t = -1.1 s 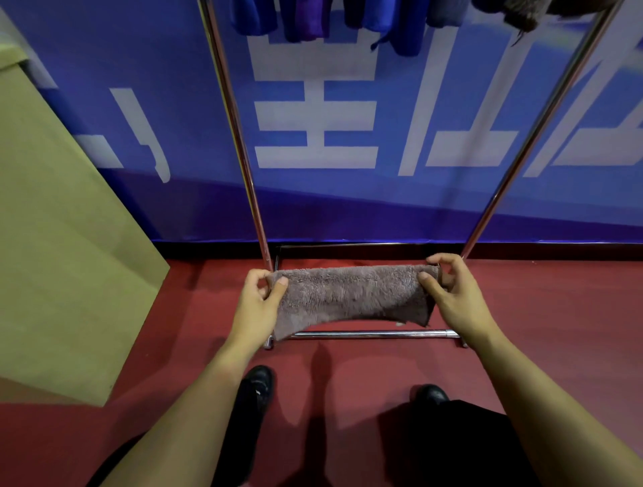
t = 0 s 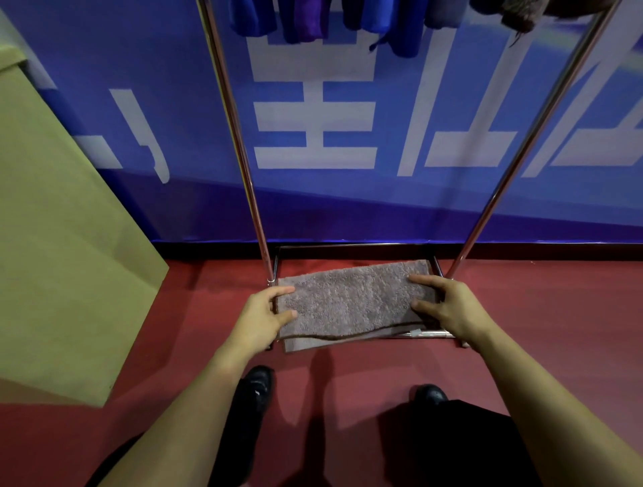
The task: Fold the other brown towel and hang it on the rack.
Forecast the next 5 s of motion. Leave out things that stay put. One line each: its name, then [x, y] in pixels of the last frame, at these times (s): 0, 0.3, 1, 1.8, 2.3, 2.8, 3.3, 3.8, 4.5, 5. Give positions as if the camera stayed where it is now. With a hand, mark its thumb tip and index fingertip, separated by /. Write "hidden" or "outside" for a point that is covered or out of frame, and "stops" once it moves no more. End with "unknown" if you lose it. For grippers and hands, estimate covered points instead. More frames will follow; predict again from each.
gray-brown towel: [355, 302] [355, 303] [352, 301] [327, 339] [344, 342] [352, 328] [330, 318] [341, 327] [355, 315] [434, 203]
left hand: [302, 318]/[300, 292] [297, 309]/[292, 291] [279, 288]/[282, 270] [335, 326]/[347, 317] [324, 302]/[329, 286] [350, 313]/[326, 282] [330, 290]/[313, 260] [331, 299]/[338, 296] [344, 302]/[342, 280] [426, 216]/[431, 178]
right hand: [413, 305]/[408, 280] [411, 301]/[412, 285] [412, 292]/[420, 285] [374, 346]/[379, 335] [355, 350]/[349, 344] [358, 312]/[354, 291] [353, 305]/[349, 289] [357, 303]/[347, 290] [362, 297]/[358, 284] [445, 195]/[444, 173]

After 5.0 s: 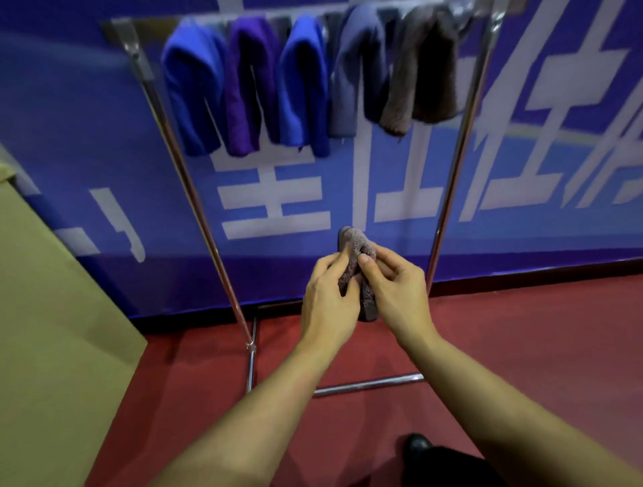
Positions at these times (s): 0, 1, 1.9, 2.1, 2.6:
gray-brown towel: [357, 266] outside [476, 39] [473, 40] [475, 45]
left hand: [354, 277]/[353, 245] outside [444, 62]/[461, 12] [451, 62]/[462, 11] [476, 18]/[462, 22]
right hand: [363, 259]/[359, 243] outside [493, 44]/[486, 6] [494, 42]/[481, 6] [496, 15]/[476, 4]

